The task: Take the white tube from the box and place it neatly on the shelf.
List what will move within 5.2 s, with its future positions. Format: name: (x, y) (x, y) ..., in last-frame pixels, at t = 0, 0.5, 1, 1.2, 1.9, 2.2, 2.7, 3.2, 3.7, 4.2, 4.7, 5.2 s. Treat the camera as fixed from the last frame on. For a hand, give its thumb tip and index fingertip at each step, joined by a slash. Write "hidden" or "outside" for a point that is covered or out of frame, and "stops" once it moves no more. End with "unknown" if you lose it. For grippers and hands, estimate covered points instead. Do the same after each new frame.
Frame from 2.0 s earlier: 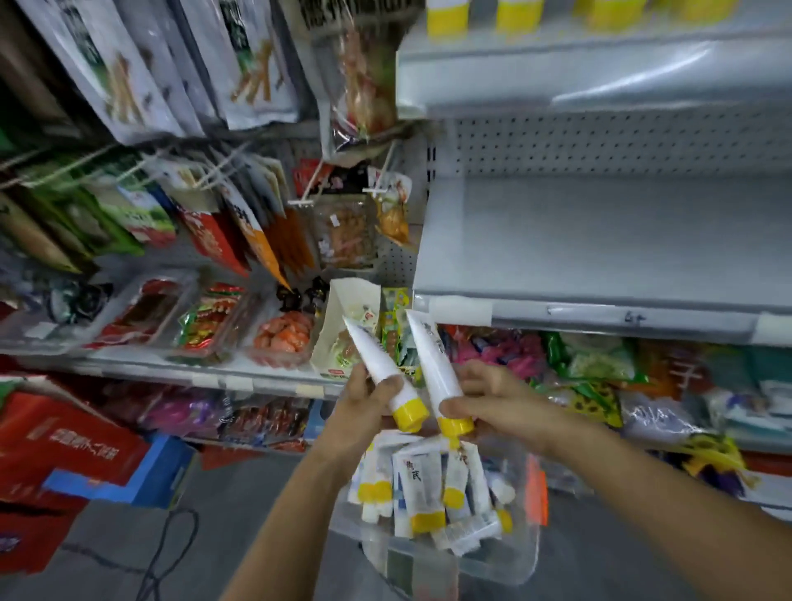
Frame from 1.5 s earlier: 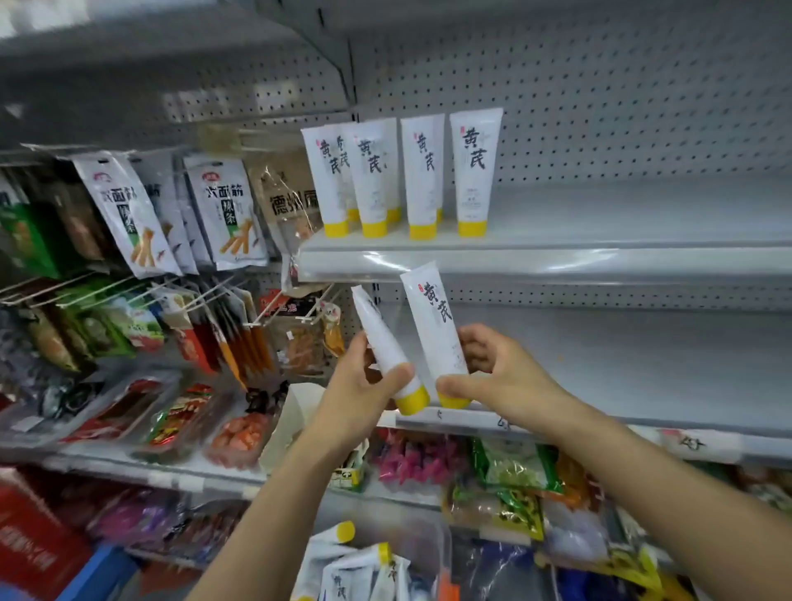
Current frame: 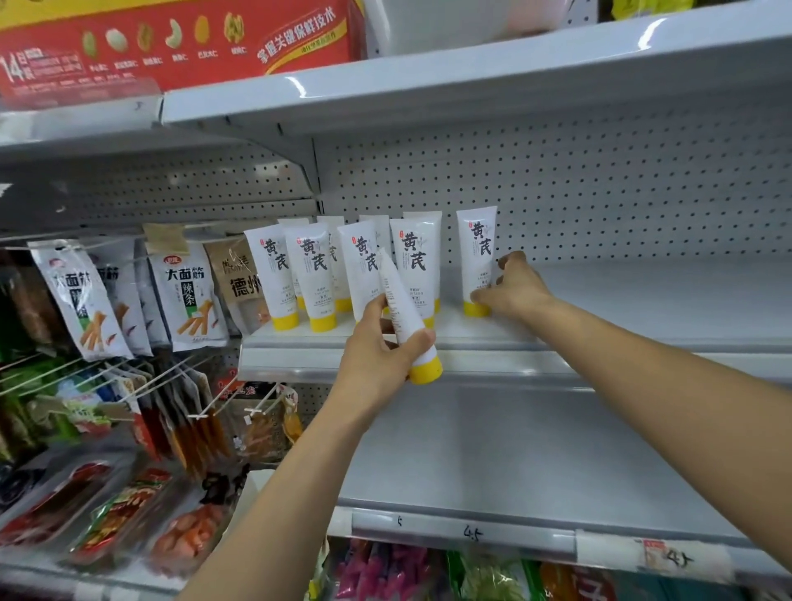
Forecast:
white tube with yellow cap: (478, 260) (480, 212) stops
white tube with yellow cap: (407, 317) (429, 308) (486, 263) (482, 271) stops
white tube with yellow cap: outside outside outside outside outside outside outside outside outside outside (443, 521) (587, 271)
white tube with yellow cap: outside outside outside outside outside outside outside outside outside outside (361, 520) (445, 352)
left hand: (430, 327)/(397, 293) (438, 337)/(446, 311) (437, 341)/(426, 319) (430, 347)/(421, 321) (428, 358)/(419, 337) (429, 412)/(419, 387) outside outside outside outside (391, 540)/(372, 515) (478, 372)/(450, 348)
right hand: (474, 294)/(499, 267) (454, 357)/(430, 345) (476, 308)/(489, 284) (472, 313)/(485, 288) (477, 311)/(495, 284) (501, 383)/(495, 356) outside/(381, 595) outside outside outside (446, 575)/(431, 518) (553, 316)/(550, 287)

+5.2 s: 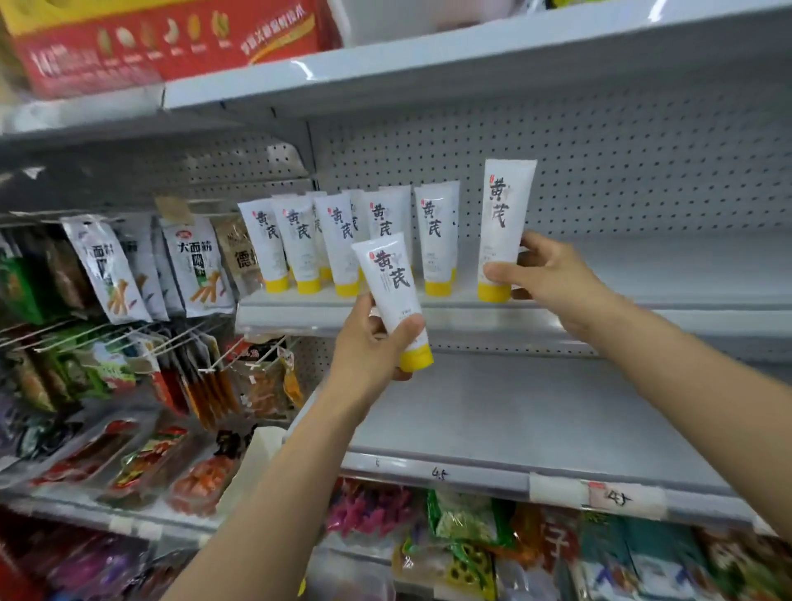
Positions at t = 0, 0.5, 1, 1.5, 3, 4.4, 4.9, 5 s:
white tube with yellow cap: (504, 229) (487, 228) (487, 227) (483, 217) (483, 217) hidden hidden hidden
white tube with yellow cap: (395, 301) (405, 277) (401, 275) (420, 264) (484, 239) stops
left hand: (418, 316)/(399, 298) (427, 286)/(409, 272) (419, 278)/(405, 270) (438, 272)/(424, 266) (429, 334)/(424, 323) outside outside outside
right hand: (485, 271)/(486, 247) (477, 260)/(484, 241) (480, 264)/(503, 242) (416, 310)/(433, 278) (501, 277)/(516, 255) outside outside (321, 585)/(327, 597)

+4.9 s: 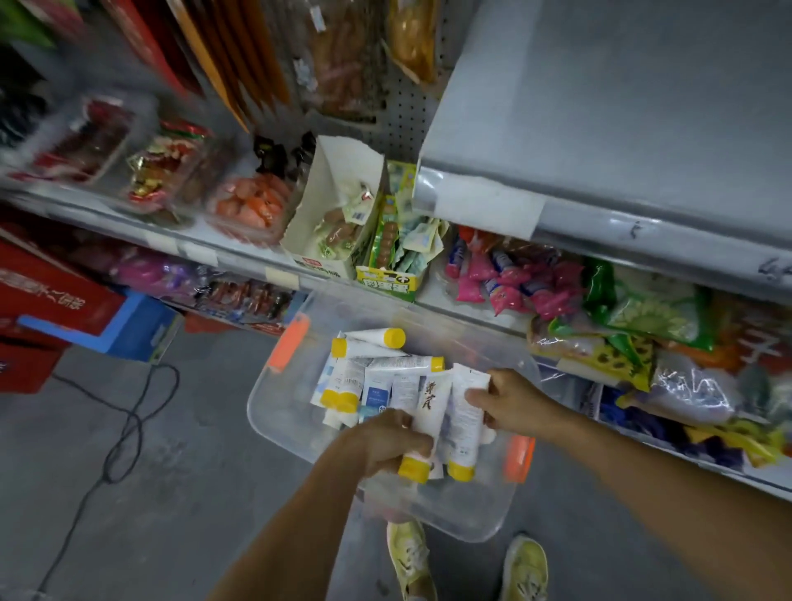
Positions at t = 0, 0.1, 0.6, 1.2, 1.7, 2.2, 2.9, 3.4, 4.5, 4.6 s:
white tube with yellow cap: (465, 421) (470, 416) (722, 430) hidden hidden hidden hidden hidden hidden hidden
white tube with yellow cap: (427, 424) (437, 409) (684, 443) hidden hidden hidden hidden hidden hidden hidden
left hand: (437, 453)/(431, 440) (448, 447)/(444, 422) (702, 473)/(625, 391) unknown
right hand: (467, 394)/(474, 402) (471, 375)/(478, 387) (711, 409)/(693, 386) unknown

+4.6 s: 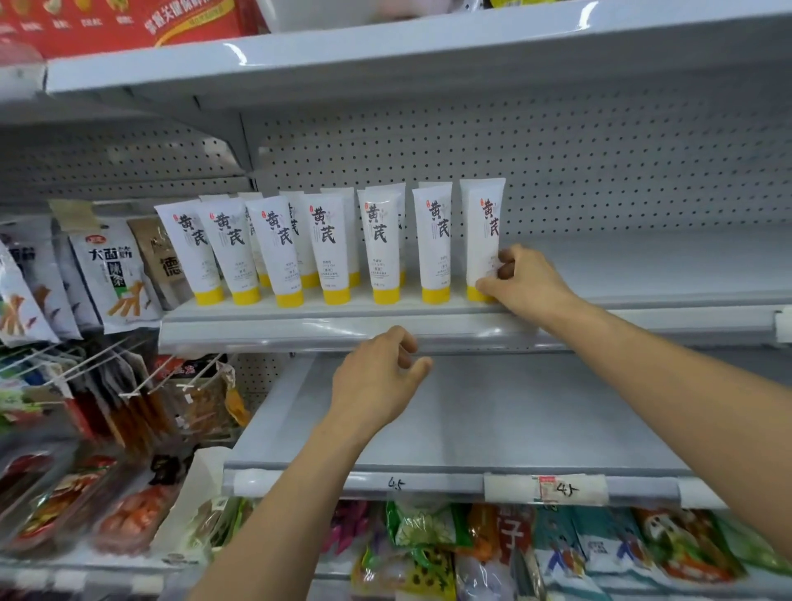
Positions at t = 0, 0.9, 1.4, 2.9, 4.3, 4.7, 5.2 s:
white tube with yellow cap: hidden hidden outside (486, 566) (545, 228) (540, 229) (573, 219)
white tube with yellow cap: hidden outside outside (433, 597) (503, 289) (501, 286) (505, 283)
left hand: (429, 356)/(416, 349) (249, 598)/(243, 593) outside (429, 565)/(427, 566) (509, 294)/(471, 264) (510, 297)/(474, 266) (531, 300)/(483, 268)
right hand: (480, 282)/(491, 261) (335, 580)/(337, 570) outside (482, 592)/(474, 562) (524, 266)/(531, 244) (522, 268)/(524, 246) (541, 305)/(533, 282)

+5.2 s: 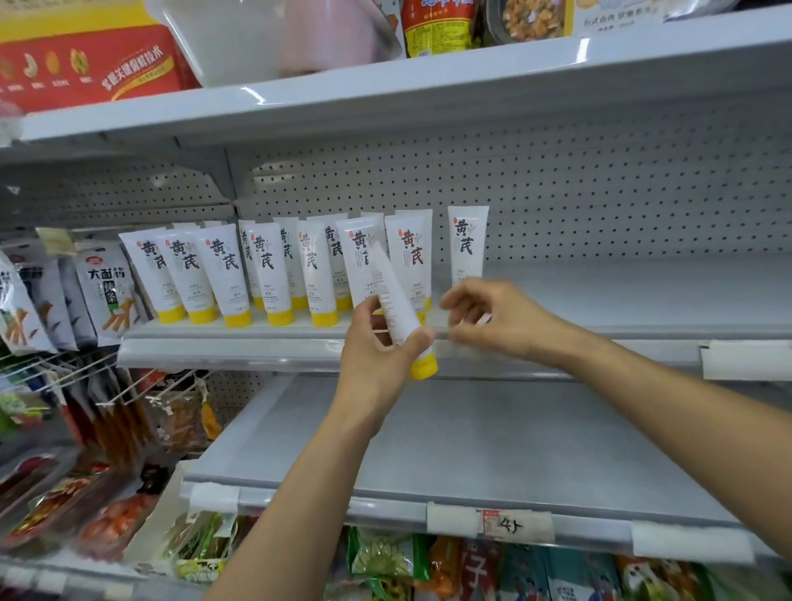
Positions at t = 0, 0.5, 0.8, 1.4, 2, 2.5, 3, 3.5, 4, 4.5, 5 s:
white tube with yellow cap: (400, 310) (428, 311) (463, 257) stops
white tube with yellow cap: outside outside outside outside outside outside outside outside outside outside (305, 541)
white tube with yellow cap: outside outside outside outside outside outside outside outside outside outside (234, 513)
left hand: (430, 327)/(392, 295) (446, 337)/(451, 305) (420, 332)/(417, 304) (405, 357)/(403, 340) (388, 403)/(387, 380) outside/(253, 579) outside outside outside outside (272, 541)/(275, 518)
right hand: (448, 332)/(442, 309) (436, 362)/(420, 341) (446, 304)/(449, 281) (447, 307)/(454, 287) (454, 371)/(451, 344) (302, 571)/(299, 549) outside outside outside outside (311, 553)/(307, 563)

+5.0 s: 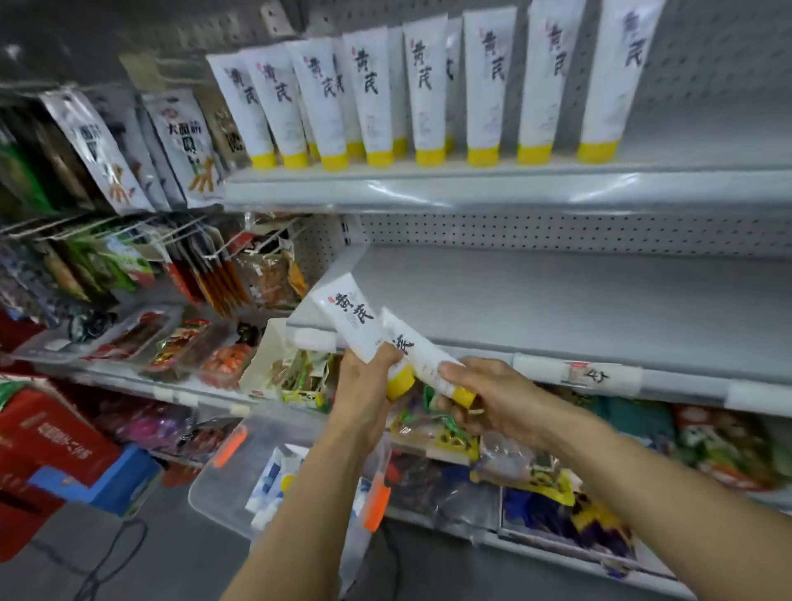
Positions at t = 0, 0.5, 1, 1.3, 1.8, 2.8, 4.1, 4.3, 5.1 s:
white tube with yellow cap: (427, 358) (594, 243) (749, 34) (702, 65) (688, 66) outside hidden hidden hidden
white tube with yellow cap: (361, 332) (469, 251) (586, 167) (619, 154) (607, 151) (736, 20) (710, 67) (710, 67) hidden
left hand: (398, 356)/(397, 340) (502, 284)/(489, 265) (632, 193)/(598, 183) (663, 181)/(626, 163) (653, 169)/(622, 153) (642, 180)/(626, 155) (573, 248)/(555, 225) (469, 329)/(456, 311) (289, 460)/(270, 463)
right hand: (437, 366)/(429, 376) (589, 284)/(578, 271) (707, 91)/(718, 67) (673, 114)/(682, 90) (664, 111)/(686, 90) (687, 92)/(716, 55) (623, 224)/(620, 208) (489, 309)/(484, 296) (312, 448)/(310, 440)

